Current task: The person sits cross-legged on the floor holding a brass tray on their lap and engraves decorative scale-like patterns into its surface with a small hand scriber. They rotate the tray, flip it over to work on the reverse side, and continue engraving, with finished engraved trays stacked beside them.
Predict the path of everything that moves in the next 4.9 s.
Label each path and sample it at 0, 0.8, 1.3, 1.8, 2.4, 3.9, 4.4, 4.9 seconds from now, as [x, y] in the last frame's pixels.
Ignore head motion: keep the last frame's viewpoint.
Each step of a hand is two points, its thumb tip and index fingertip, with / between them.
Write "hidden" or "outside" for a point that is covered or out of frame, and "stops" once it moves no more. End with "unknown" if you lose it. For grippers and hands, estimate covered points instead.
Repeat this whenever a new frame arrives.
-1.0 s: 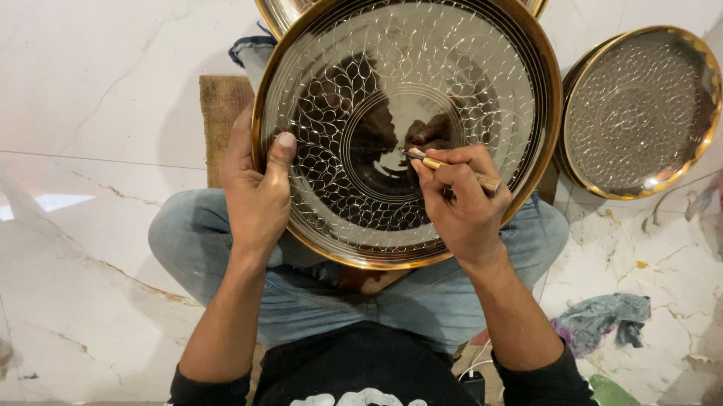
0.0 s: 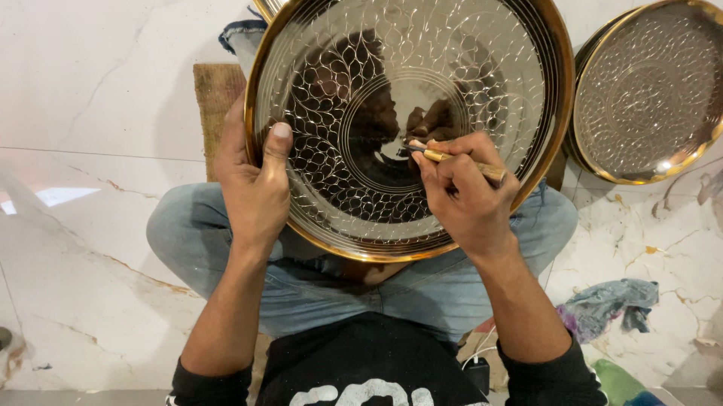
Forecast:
small wooden-handled scriber: [454, 161] [451, 172] [449, 183] [447, 195] [472, 129] [460, 121] [457, 141] [537, 171]
left hand: [286, 125]/[263, 89] [287, 126]/[263, 89] [286, 126]/[262, 88] [286, 125]/[264, 87] [286, 122]/[261, 83] [285, 123]/[259, 82] [289, 116]/[265, 76] [284, 103]/[263, 65]
right hand: [416, 157]/[441, 177] [417, 170]/[443, 191] [414, 179]/[439, 200] [413, 191]/[438, 212] [431, 126]/[455, 138] [418, 119]/[448, 143] [418, 137]/[448, 160] [501, 163]/[535, 176]

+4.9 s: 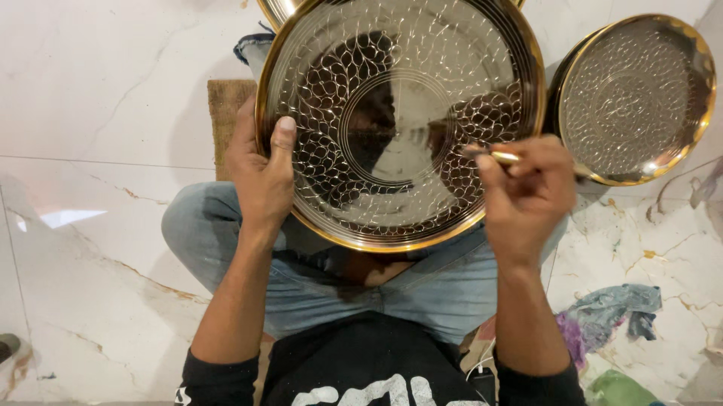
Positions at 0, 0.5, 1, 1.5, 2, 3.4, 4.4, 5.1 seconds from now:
large engraved brass tray: [401, 111] [389, 131] [399, 142] [393, 152] [387, 149] [398, 126] stops
small wooden-handled scriber: [520, 161] [628, 277] hidden hidden hidden hidden hidden hidden
left hand: [291, 101]/[273, 70] [295, 92]/[296, 74] [325, 104]/[329, 103] [338, 137]/[330, 118] [331, 132]/[321, 117] [266, 272]/[211, 248] [169, 247]/[196, 245] [246, 238]/[235, 224]
right hand: [487, 156]/[518, 166] [606, 272]/[615, 259] [508, 286]/[526, 266] [517, 295]/[571, 284] [579, 358]/[592, 342] [326, 248]/[338, 201] [575, 244]/[570, 230] [514, 232]/[527, 216]

